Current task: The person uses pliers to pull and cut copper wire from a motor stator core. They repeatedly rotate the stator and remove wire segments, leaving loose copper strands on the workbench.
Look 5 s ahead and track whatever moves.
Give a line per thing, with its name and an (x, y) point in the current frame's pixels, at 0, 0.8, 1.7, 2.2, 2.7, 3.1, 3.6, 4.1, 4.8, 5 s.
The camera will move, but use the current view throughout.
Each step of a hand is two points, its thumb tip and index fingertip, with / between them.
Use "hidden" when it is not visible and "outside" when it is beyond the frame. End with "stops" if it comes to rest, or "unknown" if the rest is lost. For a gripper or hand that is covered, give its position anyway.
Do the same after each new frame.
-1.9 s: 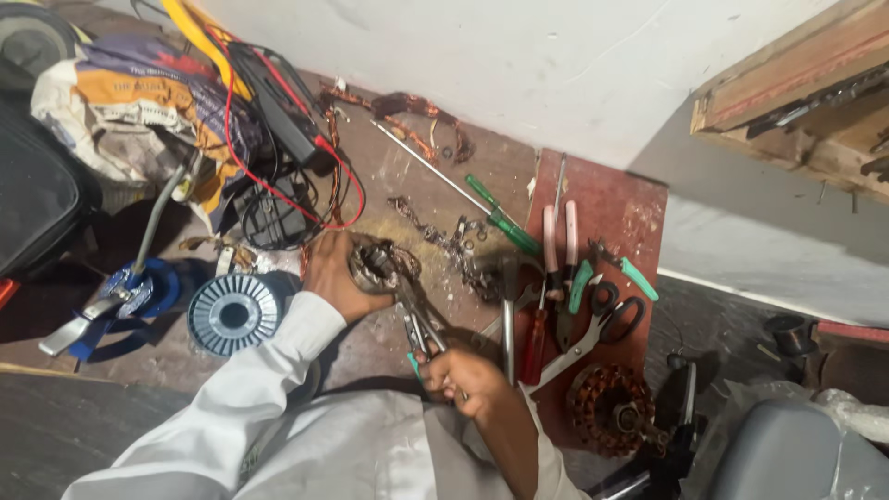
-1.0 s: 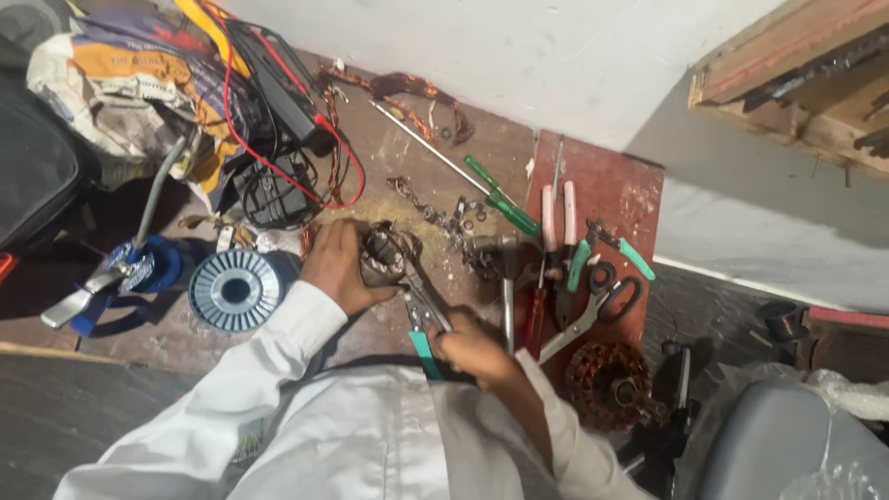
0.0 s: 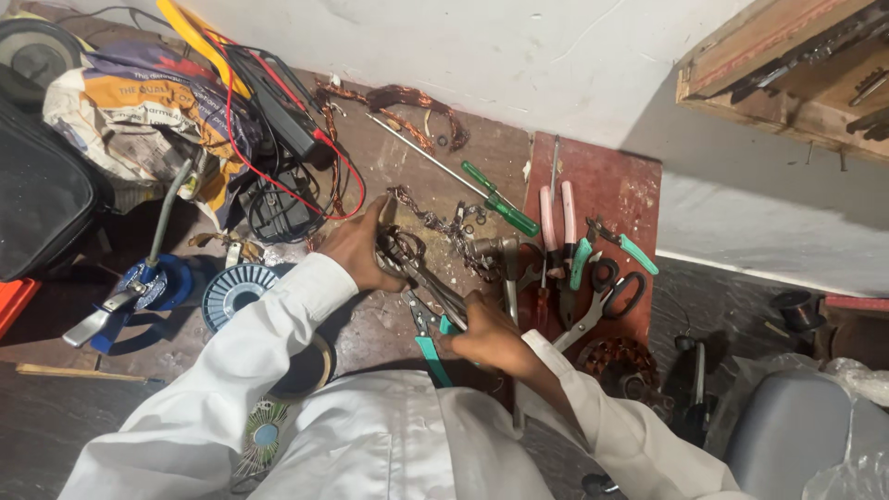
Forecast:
metal motor stator core with copper windings: (396, 250) (390, 228) (400, 223) (395, 242) (406, 247) (404, 236) (402, 220) (395, 195) (408, 251) (413, 258)
dark steel pliers: (439, 290) (440, 273) (437, 262) (450, 275) (453, 273) (447, 254) (447, 240) (440, 219) (455, 265) (455, 270)
left hand: (399, 287)/(381, 193) (399, 234)/(384, 213) (382, 217)/(379, 210) (384, 243)/(376, 225) (418, 261)/(405, 218) (397, 219)/(390, 231) (390, 186)/(396, 198) (372, 159)/(373, 183) (400, 226)/(395, 235) (407, 238)/(400, 247)
right hand: (448, 338)/(470, 313) (456, 324)/(453, 315) (441, 352)/(436, 325) (467, 315)/(468, 271) (477, 299)/(476, 288) (475, 295)/(474, 290) (465, 272)/(462, 273) (444, 256)/(439, 243) (482, 291)/(474, 288) (482, 290)/(483, 288)

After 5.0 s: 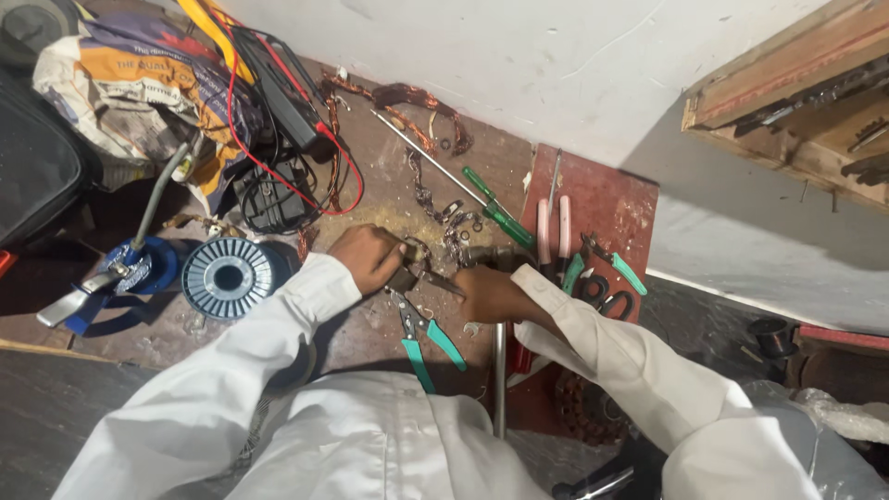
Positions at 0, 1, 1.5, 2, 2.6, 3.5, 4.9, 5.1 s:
metal motor stator core with copper windings: (404, 269) (414, 243) (406, 233) (388, 219) (394, 262) (403, 288) stops
dark steel pliers: (443, 283) (443, 278) (434, 267) (414, 248) (435, 289) (435, 291) (442, 301) (440, 301)
left hand: (399, 250)/(392, 257) (408, 221)/(401, 232) (394, 207)/(389, 223) (363, 191)/(365, 214) (386, 242)/(387, 245) (399, 272)/(388, 274) (397, 280)/(389, 282) (395, 278)/(386, 280)
right hand: (469, 306)/(470, 303) (461, 317)/(461, 316) (449, 298)/(448, 292) (401, 278)/(405, 272) (440, 309)/(446, 288) (458, 312)/(459, 304) (461, 339)/(460, 323) (462, 330)/(458, 324)

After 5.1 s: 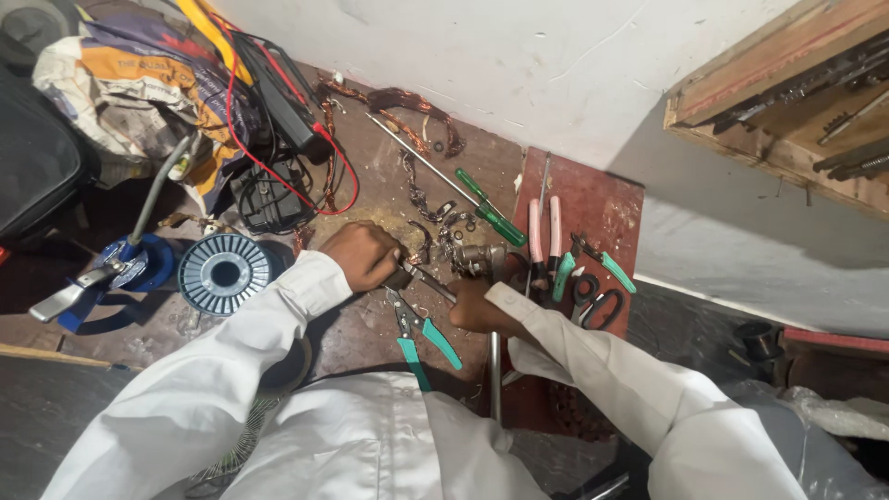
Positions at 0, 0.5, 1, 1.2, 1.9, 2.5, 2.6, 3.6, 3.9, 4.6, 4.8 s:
metal motor stator core with copper windings: (399, 272) (396, 270) (386, 229) (386, 238) (390, 274) (381, 283) (380, 284) (372, 294) (382, 299) (365, 286) (373, 296)
dark steel pliers: (435, 285) (431, 287) (410, 248) (406, 256) (425, 291) (459, 253) (463, 251) (436, 295) (421, 308) (438, 306) (435, 308)
left hand: (393, 256)/(383, 260) (390, 243)/(386, 250) (364, 204)/(364, 218) (367, 213)/(365, 228) (381, 249)/(375, 260) (357, 254)/(370, 262) (355, 254)/(366, 262) (345, 256)/(347, 266) (388, 276)/(375, 272) (341, 241)/(351, 252) (359, 244)/(366, 260)
right hand: (457, 312)/(452, 307) (457, 321)/(452, 314) (408, 284)/(402, 272) (396, 296)/(395, 289) (426, 335)/(419, 320) (456, 288)/(454, 276) (459, 281)/(460, 267) (447, 335)/(431, 319) (432, 340)/(418, 333) (464, 339)/(442, 317) (463, 340)/(450, 320)

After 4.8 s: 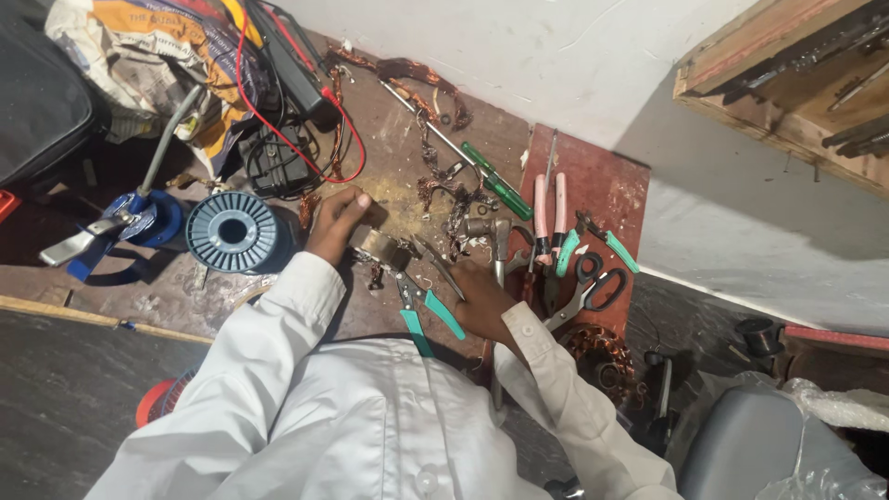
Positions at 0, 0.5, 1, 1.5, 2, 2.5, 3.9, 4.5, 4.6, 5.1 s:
dark steel pliers: (440, 268) (438, 251) (424, 257) (431, 248) (429, 250) (428, 260) (421, 260) (424, 263) (424, 265) (426, 274)
left hand: (368, 192)/(374, 211) (365, 192)/(358, 214) (390, 207)/(378, 212) (353, 171)/(353, 205) (349, 168)/(364, 196) (370, 171)/(358, 208) (342, 170)/(365, 196) (337, 183)/(361, 208) (337, 185)/(360, 210) (342, 189)/(361, 214)
right hand: (467, 300)/(455, 281) (458, 298)/(455, 270) (447, 298)/(438, 280) (453, 270)/(433, 265) (456, 272)/(440, 267) (442, 280)/(441, 263) (443, 282)/(443, 268) (446, 285)/(449, 264) (450, 286)/(452, 260) (434, 294)/(434, 294)

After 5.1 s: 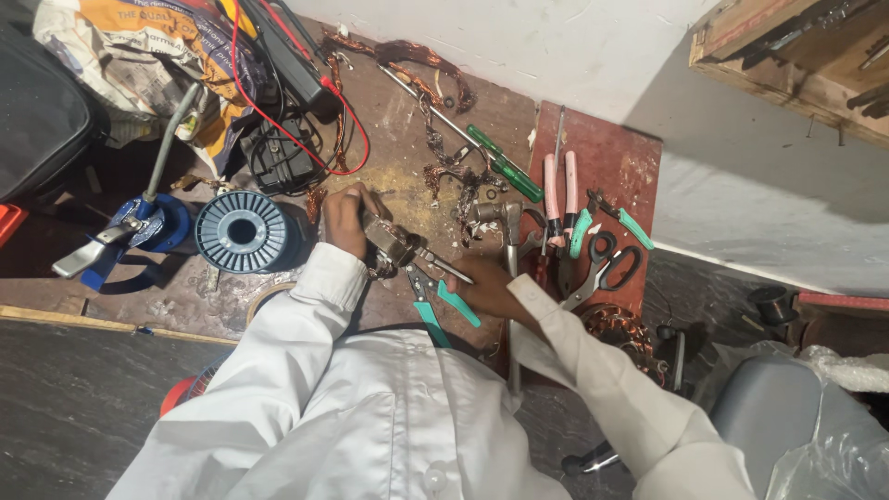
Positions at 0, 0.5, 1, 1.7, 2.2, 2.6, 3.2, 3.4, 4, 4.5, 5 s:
metal motor stator core with copper windings: (388, 243) (387, 244) (384, 244) (383, 238) (382, 240) (384, 226) (393, 237) (389, 241) (377, 251) (371, 244) (366, 258)
dark steel pliers: (442, 265) (435, 270) (441, 281) (436, 285) (436, 272) (440, 244) (448, 261) (442, 270) (444, 282) (435, 275) (426, 285)
left hand: (354, 184)/(375, 209) (371, 185)/(382, 209) (367, 180)/(380, 208) (353, 181)/(375, 208) (349, 188)/(367, 213) (336, 181)/(350, 190) (351, 184)/(360, 194) (350, 188)/(365, 207) (363, 201)/(368, 203) (361, 196)/(374, 221) (353, 205)/(366, 234)
right hand: (451, 285)/(451, 285) (447, 286)/(451, 278) (452, 317)/(454, 317) (445, 307)/(452, 297) (442, 290)/(462, 283) (468, 260)/(477, 246) (475, 289)/(482, 259) (471, 309)/(463, 283) (471, 325)/(441, 307) (442, 300)/(450, 286) (441, 322)/(443, 317)

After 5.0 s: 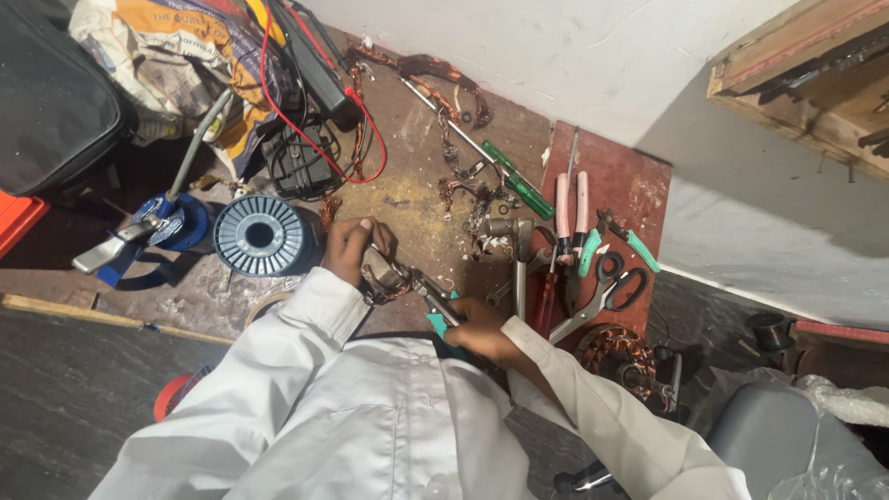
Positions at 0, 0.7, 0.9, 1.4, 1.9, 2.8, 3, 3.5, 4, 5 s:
metal motor stator core with copper windings: (381, 272) (398, 277) (397, 271) (397, 261) (408, 260) (388, 227) (411, 227) (424, 224) (436, 233) (428, 233)
dark steel pliers: (436, 301) (444, 305) (448, 297) (449, 279) (456, 277) (467, 308) (455, 292) (470, 295) (467, 302) (450, 293)
left hand: (371, 220)/(381, 249) (381, 224)/(389, 246) (359, 212)/(382, 240) (354, 199)/(381, 227) (355, 191)/(373, 210) (326, 162)/(358, 192) (348, 165)/(379, 195) (378, 156)/(389, 198) (407, 165)/(414, 200) (409, 140)/(393, 188)
right hand: (449, 339)/(452, 334) (461, 334)/(466, 326) (470, 332)/(473, 313) (449, 302)/(476, 282) (487, 292)/(488, 273) (486, 345)/(466, 344) (476, 335)/(450, 332) (495, 342)/(459, 323) (503, 349)/(468, 336) (469, 328)/(464, 317)

